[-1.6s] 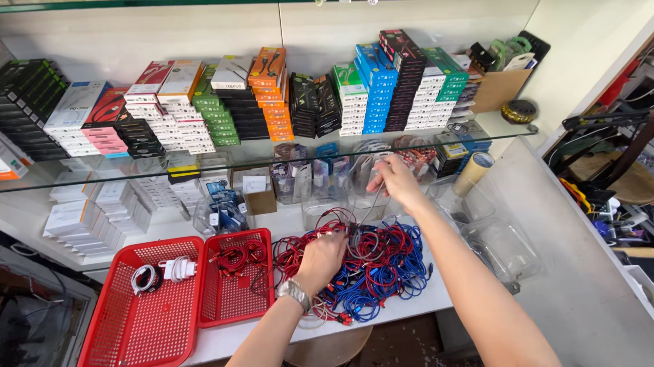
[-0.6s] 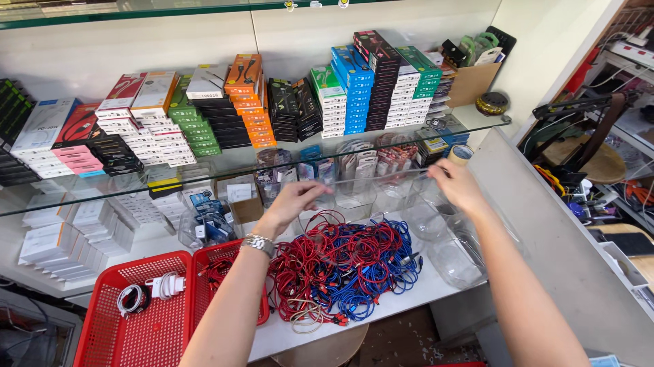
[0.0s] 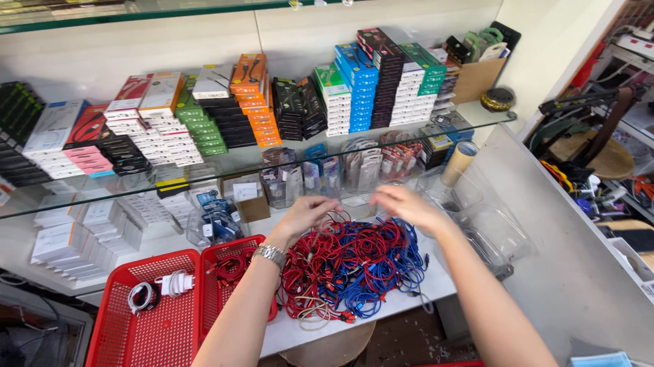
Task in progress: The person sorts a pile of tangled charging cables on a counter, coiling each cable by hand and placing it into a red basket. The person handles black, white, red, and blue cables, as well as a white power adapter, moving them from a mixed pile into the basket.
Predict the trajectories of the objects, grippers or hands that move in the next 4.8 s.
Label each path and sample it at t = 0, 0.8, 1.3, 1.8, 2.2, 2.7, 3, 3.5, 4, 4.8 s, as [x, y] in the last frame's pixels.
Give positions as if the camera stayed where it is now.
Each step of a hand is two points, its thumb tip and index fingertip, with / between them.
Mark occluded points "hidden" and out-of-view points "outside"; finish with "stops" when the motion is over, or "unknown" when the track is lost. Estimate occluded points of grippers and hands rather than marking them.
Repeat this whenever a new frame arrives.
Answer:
grey charging cable: [366, 204] [316, 227] [366, 206] [366, 232] [322, 183] [357, 230] [307, 193] [337, 219] [312, 221] [320, 219]
left hand: [334, 203]/[340, 211] [309, 168]/[321, 172] [348, 196]/[353, 205] [341, 226]/[335, 235] [309, 163]/[320, 164] [325, 246]/[310, 265] [297, 174]/[306, 182] [318, 213]/[320, 226] [313, 203]/[317, 200] [309, 205]/[325, 217]
right hand: [378, 198]/[373, 204] [328, 261]/[328, 271] [376, 208]/[370, 212] [396, 230]/[388, 227] [367, 240]/[358, 238] [405, 203]/[398, 202] [337, 251]/[330, 256] [353, 210]/[346, 210] [314, 251]/[316, 236] [318, 219]/[325, 196]

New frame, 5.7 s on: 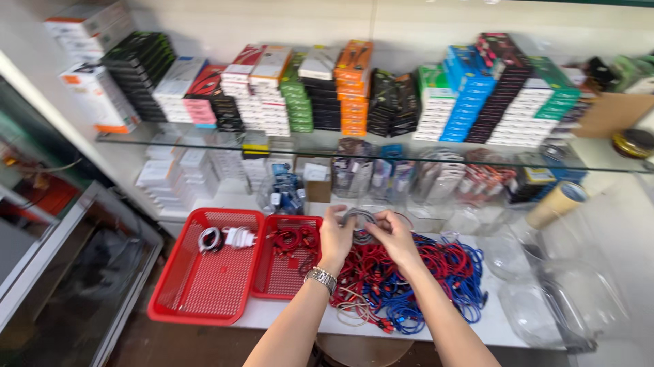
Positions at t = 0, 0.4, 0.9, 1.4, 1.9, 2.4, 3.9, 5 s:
grey charging cable: [359, 224] [309, 235] [226, 240] [220, 235] [216, 239] stops
black charging cable: hidden hidden hidden hidden hidden [413, 231] [399, 225] [381, 228]
left hand: [354, 217]/[344, 208] [296, 236]/[298, 229] [204, 249]/[203, 243] [212, 247]/[209, 240] [277, 209]/[283, 207] [378, 226]/[383, 226] [391, 225]/[398, 235] [365, 228]/[378, 249]
right hand: [369, 226]/[372, 223] [316, 230]/[313, 231] [230, 235]/[230, 236] [221, 227]/[222, 218] [282, 205]/[282, 202] [417, 237]/[424, 228] [413, 232]/[408, 219] [412, 215]/[408, 214]

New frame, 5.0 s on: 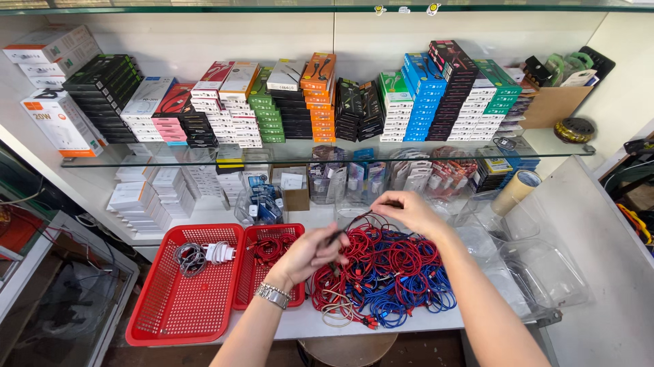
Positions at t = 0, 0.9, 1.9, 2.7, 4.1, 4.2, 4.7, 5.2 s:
black charging cable: [349, 223] [360, 218] [342, 205] [351, 212] [336, 221] [336, 221] [321, 222] [308, 224]
left hand: [334, 224]/[347, 243] [320, 230]/[318, 242] [327, 193]/[336, 208] [340, 202]/[343, 215] [327, 220]/[324, 221] [328, 220]/[324, 221] [316, 221]/[311, 222] [299, 221]/[298, 221]
right hand: [378, 210]/[375, 209] [424, 216]/[417, 223] [375, 227]/[369, 228] [373, 236]/[370, 232] [360, 224]/[358, 215] [355, 227]/[352, 214] [334, 220]/[337, 215] [319, 223]/[315, 193]

